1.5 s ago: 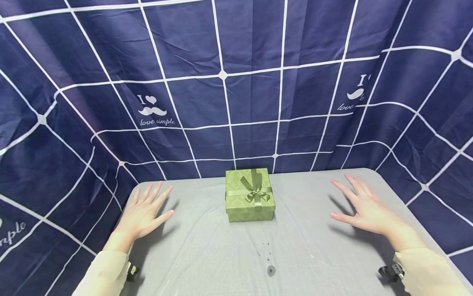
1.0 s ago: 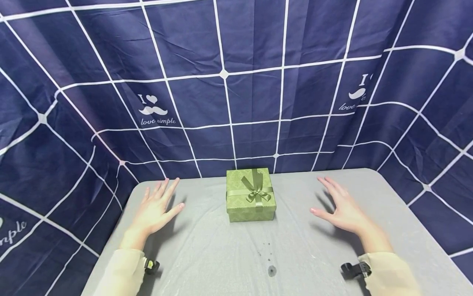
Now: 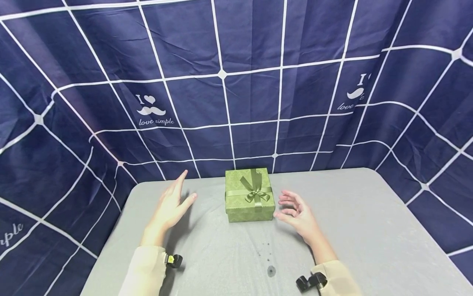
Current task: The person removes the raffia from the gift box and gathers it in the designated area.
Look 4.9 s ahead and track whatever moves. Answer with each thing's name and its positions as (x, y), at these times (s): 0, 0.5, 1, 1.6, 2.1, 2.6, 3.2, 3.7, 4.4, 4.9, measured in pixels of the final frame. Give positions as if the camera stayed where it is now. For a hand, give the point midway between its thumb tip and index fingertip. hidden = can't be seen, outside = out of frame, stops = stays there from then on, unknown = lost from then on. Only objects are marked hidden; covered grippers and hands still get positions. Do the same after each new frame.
left hand: (196, 183) (216, 174) (231, 174) (243, 177) (250, 184) (255, 187) (257, 189) stops
right hand: (286, 204) (279, 208) stops

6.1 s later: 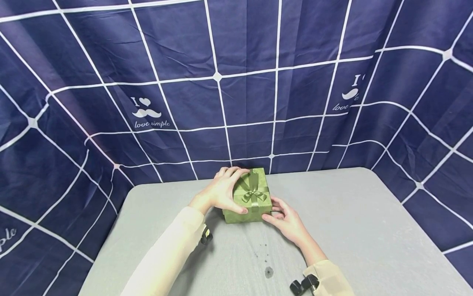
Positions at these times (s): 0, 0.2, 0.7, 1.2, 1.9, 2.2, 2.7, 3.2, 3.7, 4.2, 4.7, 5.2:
green gift box lid with bow: (247, 188) (247, 187) (246, 186) (244, 181) (242, 179) (236, 179) (226, 178) (212, 177) (196, 172) (188, 178) (185, 184) (184, 189)
left hand: (255, 191) (255, 191) (255, 190) (252, 184) (248, 181) (245, 181) (235, 182) (220, 179) (204, 175) (196, 181) (192, 186) (189, 192)

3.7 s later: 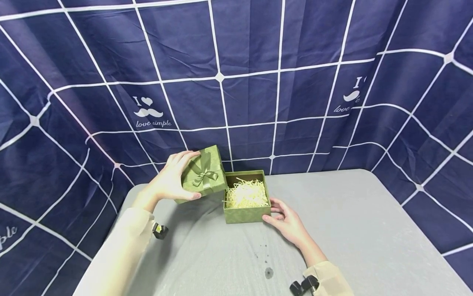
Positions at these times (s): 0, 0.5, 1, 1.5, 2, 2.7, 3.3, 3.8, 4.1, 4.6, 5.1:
green gift box lid with bow: (198, 173) (190, 179) (186, 186) (185, 190) (188, 195) stops
left hand: (206, 176) (197, 181) (193, 186) (190, 192) (194, 199) (192, 200) (192, 201) (192, 202) (191, 201) (190, 196) (207, 174)

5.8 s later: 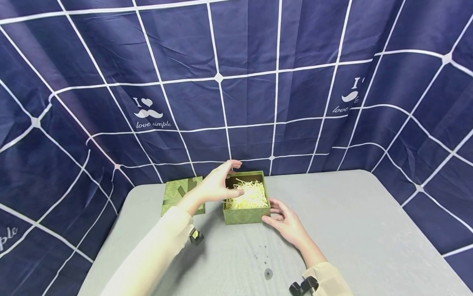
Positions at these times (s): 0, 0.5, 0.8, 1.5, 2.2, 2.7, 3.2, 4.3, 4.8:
bunch of pale yellow raffia: (248, 196) (248, 196) (248, 196) (255, 194) (257, 194) (257, 195) (255, 194) (247, 180) (240, 172)
left hand: (249, 178) (257, 183) (259, 187) (260, 194) (266, 196) (270, 198) (266, 194) (256, 171) (249, 164)

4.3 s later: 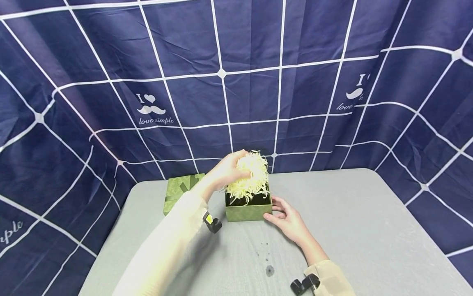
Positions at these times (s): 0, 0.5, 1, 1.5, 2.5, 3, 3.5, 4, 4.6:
bunch of pale yellow raffia: (249, 178) (243, 169) (224, 165) (210, 166) (191, 184) (189, 197) (199, 212) (201, 222) (204, 224)
left hand: (259, 168) (252, 162) (231, 156) (216, 157) (195, 176) (195, 191) (204, 206) (210, 214) (212, 219)

